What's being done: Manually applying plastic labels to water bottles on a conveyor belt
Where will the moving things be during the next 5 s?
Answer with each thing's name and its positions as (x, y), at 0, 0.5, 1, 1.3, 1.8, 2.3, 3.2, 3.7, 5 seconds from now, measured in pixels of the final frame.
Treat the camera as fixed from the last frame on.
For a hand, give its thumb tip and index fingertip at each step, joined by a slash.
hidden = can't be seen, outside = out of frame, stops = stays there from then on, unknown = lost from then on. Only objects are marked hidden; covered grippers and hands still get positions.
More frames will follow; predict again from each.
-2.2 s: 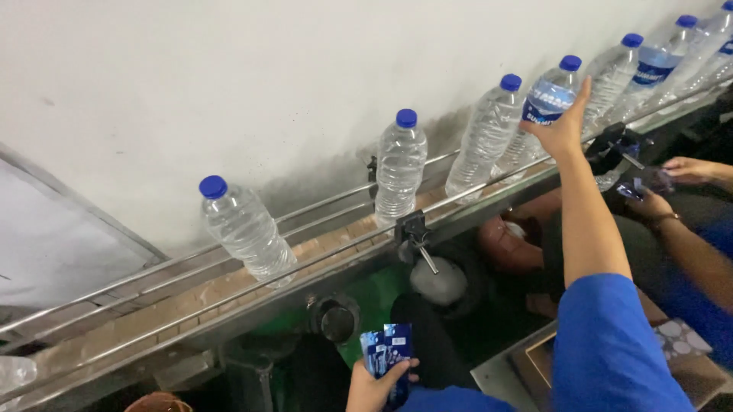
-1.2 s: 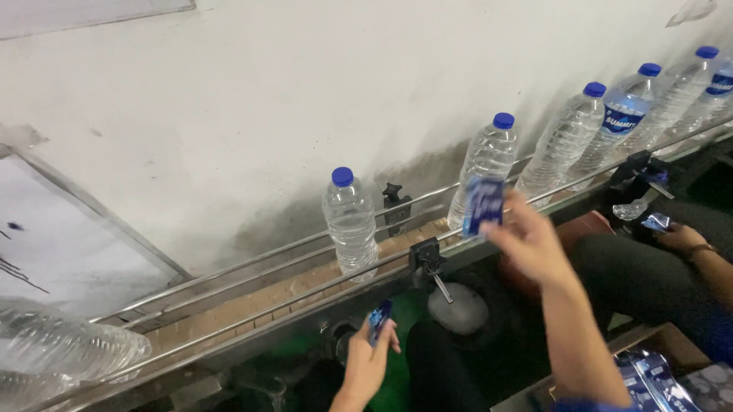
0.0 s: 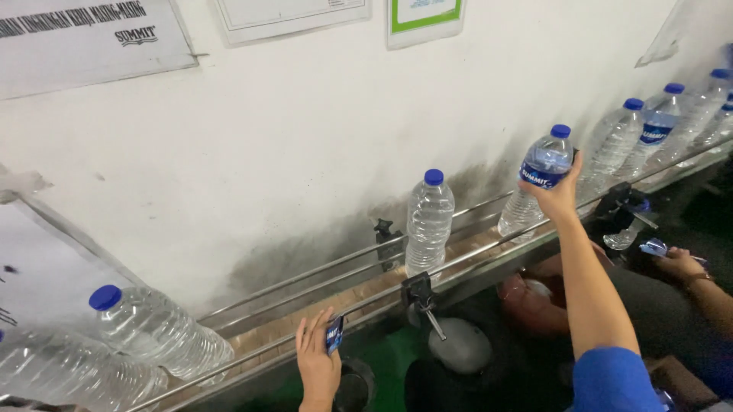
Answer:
stack of blue labels: (333, 334) (342, 369) (366, 366) (349, 371) (359, 330) (357, 322) (366, 352) (340, 330) (331, 342)
blue label sleeve: (545, 169) (574, 160) hidden hidden hidden hidden hidden hidden hidden
blue label sleeve: hidden hidden hidden (331, 356) (226, 262) (323, 251) (424, 238) stops
blue label sleeve: hidden hidden hidden hidden hidden hidden hidden (264, 323) (370, 263)
left hand: (327, 332)/(332, 307) (354, 355)/(356, 348) (380, 355)/(383, 354) (354, 349)/(367, 351) (351, 336)/(348, 320) (353, 335)/(352, 316) (373, 340)/(378, 344) (347, 328)/(353, 331) (331, 336)/(332, 326)
right hand: (520, 178)/(582, 145) (523, 256)/(546, 244) (385, 364)/(380, 351) (377, 354)/(375, 353) (312, 228)/(310, 203) (352, 262)/(375, 180) (374, 351)/(371, 319) (334, 272)/(339, 259) (391, 249)/(434, 181)

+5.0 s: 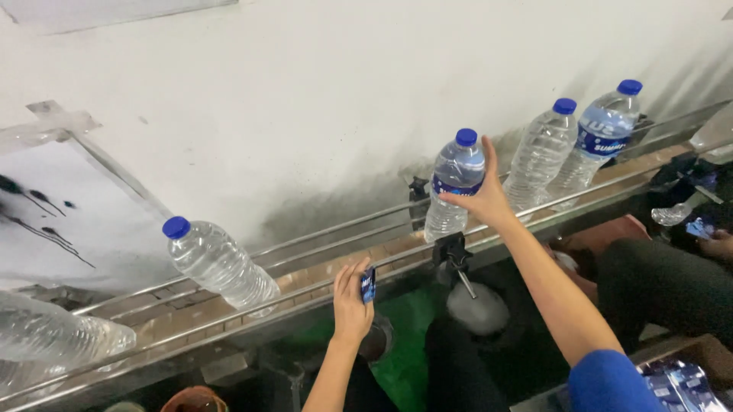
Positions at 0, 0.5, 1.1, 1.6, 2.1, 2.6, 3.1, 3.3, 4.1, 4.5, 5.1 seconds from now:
stack of blue labels: (368, 284) (357, 275) (394, 281) (372, 282) (330, 268) (351, 287) (348, 291) (349, 289) (339, 279) (364, 275) (409, 302)
blue label sleeve: (458, 180) (605, 137) (605, 137) (605, 137) (605, 137) (605, 137) (605, 137) hidden hidden hidden hidden
blue label sleeve: hidden hidden hidden (395, 280) (295, 284) (260, 200) (301, 201) (324, 191) (398, 198) (450, 174) (534, 169)
left hand: (369, 278)/(369, 270) (367, 273)/(369, 271) (413, 276)/(405, 273) (382, 269)/(389, 283) (341, 261)/(350, 267) (357, 277)/(353, 272) (354, 279)/(354, 277) (354, 278)/(354, 276) (344, 280)/(341, 270) (373, 270)/(373, 267) (438, 287)/(433, 303)
right hand: (433, 199)/(484, 131) (433, 229)/(436, 212) (402, 285)/(409, 266) (405, 283)/(408, 273) (353, 255)/(357, 252) (264, 209)/(260, 194) (314, 214)/(327, 143) (329, 209)/(341, 152) (387, 224)/(415, 165) (420, 204)/(445, 160) (430, 300)/(435, 287)

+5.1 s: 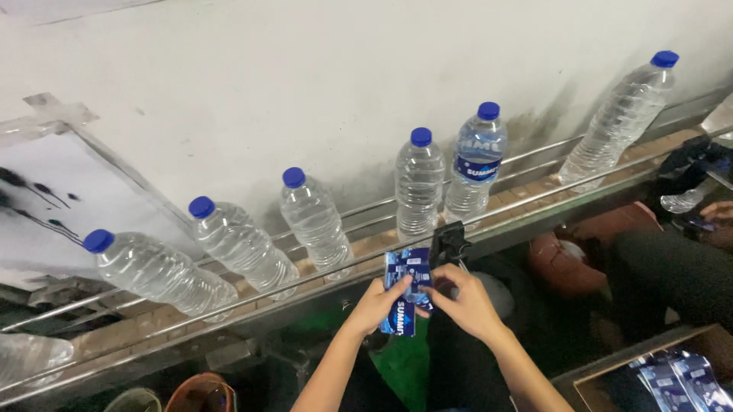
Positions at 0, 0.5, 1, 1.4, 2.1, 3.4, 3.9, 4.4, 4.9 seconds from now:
stack of blue labels: (400, 295) (370, 254) (364, 253) (354, 239) (410, 278) (417, 360) (429, 327) (422, 335) (423, 345)
blue label sleeve: (416, 270) (372, 146) (374, 142) (358, 252) (495, 125) (584, 113) (678, 59) stops
blue label sleeve: hidden hidden hidden hidden hidden hidden hidden (514, 181) (605, 69)
left hand: (428, 280)/(424, 296) (373, 256)/(370, 254) (370, 259)/(367, 255) (390, 233)/(395, 250) (416, 271)/(429, 267) (433, 363)/(435, 359) (441, 320)/(441, 323) (432, 318)/(446, 339) (430, 367)/(445, 363)
right hand: (422, 293)/(427, 281) (396, 147)/(395, 133) (405, 140)/(408, 128) (418, 223)/(409, 211) (488, 120)/(493, 97) (555, 135)/(599, 98) (446, 337)/(441, 303) (506, 233)/(510, 227) (570, 92)/(604, 52)

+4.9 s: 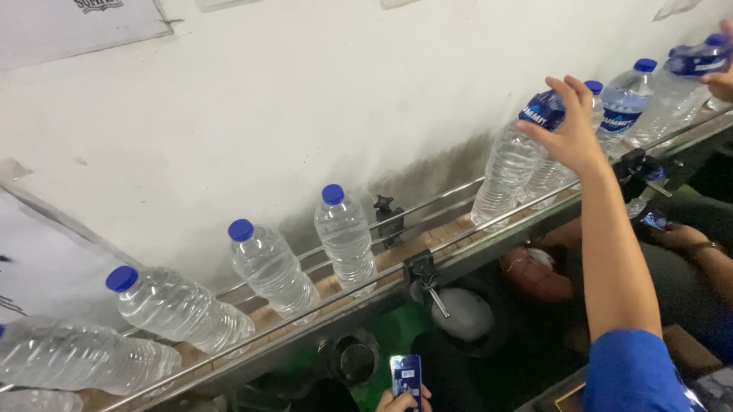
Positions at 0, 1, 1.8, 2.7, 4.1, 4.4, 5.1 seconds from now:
stack of blue labels: (407, 380) (380, 366) (390, 380) (400, 391) (402, 380) (408, 386) (387, 375)
blue label sleeve: (543, 111) (578, 101) (578, 101) (578, 101) hidden hidden hidden
blue label sleeve: hidden (383, 346) (394, 179) (661, 113) stops
blue label sleeve: hidden hidden hidden hidden (454, 172) (481, 176) (605, 145)
left hand: (416, 404)/(430, 397) (393, 349)/(405, 362) (406, 368)/(415, 383) (418, 379)/(418, 379) (417, 390)/(427, 385) (425, 391)/(429, 384) (392, 357)/(402, 358)
right hand: (519, 122)/(544, 83) (410, 348)/(413, 343) (408, 191)/(414, 128) (474, 211)/(515, 162) (451, 180)/(480, 131) (469, 188)/(492, 152) (421, 359)/(419, 357)

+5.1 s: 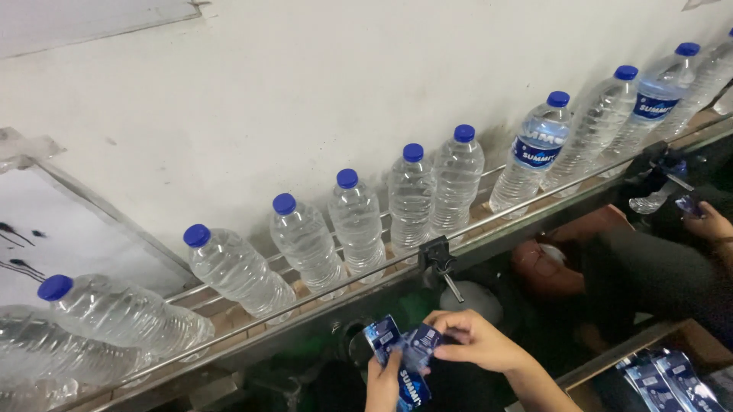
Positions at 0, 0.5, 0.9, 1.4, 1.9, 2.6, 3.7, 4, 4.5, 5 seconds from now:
stack of blue labels: (395, 359) (407, 370) (404, 375) (405, 382) (404, 362) (420, 371) (419, 369) (410, 363) (386, 357) (404, 367)
blue label sleeve: (421, 343) (445, 144) (482, 153) (521, 152) (574, 143) (574, 143) hidden hidden hidden hidden
blue label sleeve: hidden hidden hidden hidden hidden (518, 122) (597, 101) stops
blue label sleeve: hidden hidden hidden hidden hidden hidden (456, 139) (528, 116) stops
blue label sleeve: hidden hidden hidden hidden hidden hidden hidden hidden (391, 353) (409, 167)
left hand: (400, 342)/(410, 343) (424, 362)/(432, 373) (422, 376)/(427, 376) (422, 383)/(427, 373) (417, 353)/(419, 350) (434, 374)/(440, 367) (430, 370)/(438, 360) (427, 365)/(416, 355) (392, 335)/(396, 339) (413, 344)/(427, 354)
right hand: (431, 341)/(428, 340) (441, 155)/(452, 110) (467, 161)/(506, 127) (498, 161)/(535, 144) (423, 345)/(416, 312) (517, 122)/(526, 102) (454, 144)/(457, 125) (461, 195)/(486, 152) (416, 349)/(411, 345) (419, 164)/(419, 149)

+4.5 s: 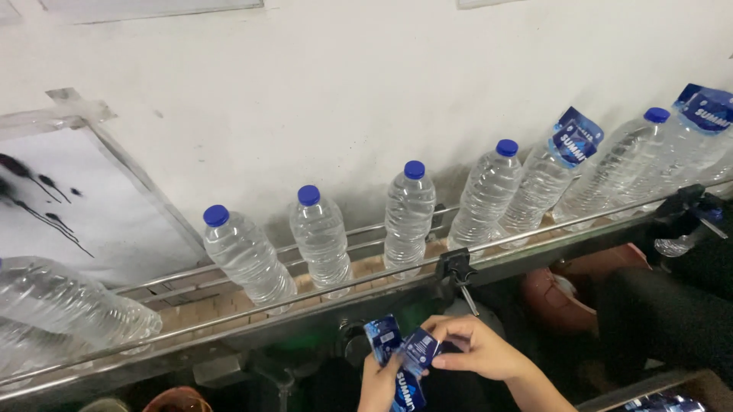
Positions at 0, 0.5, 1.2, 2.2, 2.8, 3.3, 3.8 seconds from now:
stack of blue labels: (393, 359) (409, 373) (421, 383) (424, 383) (417, 377) (412, 372) (409, 375)
blue label sleeve: (419, 349) (461, 170) (503, 189) (602, 167) stops
blue label sleeve: hidden hidden hidden (470, 220) (491, 170) (517, 183) (562, 172)
left hand: (402, 338)/(403, 344) (421, 351)/(433, 363) (435, 398)/(439, 390) (443, 382)/(447, 396) unknown
right hand: (430, 354)/(425, 350) (456, 173)/(456, 158) (482, 208)/(530, 159) (474, 246)/(469, 227) (474, 187)/(516, 124) (498, 197)/(543, 154) (524, 228)/(601, 182)

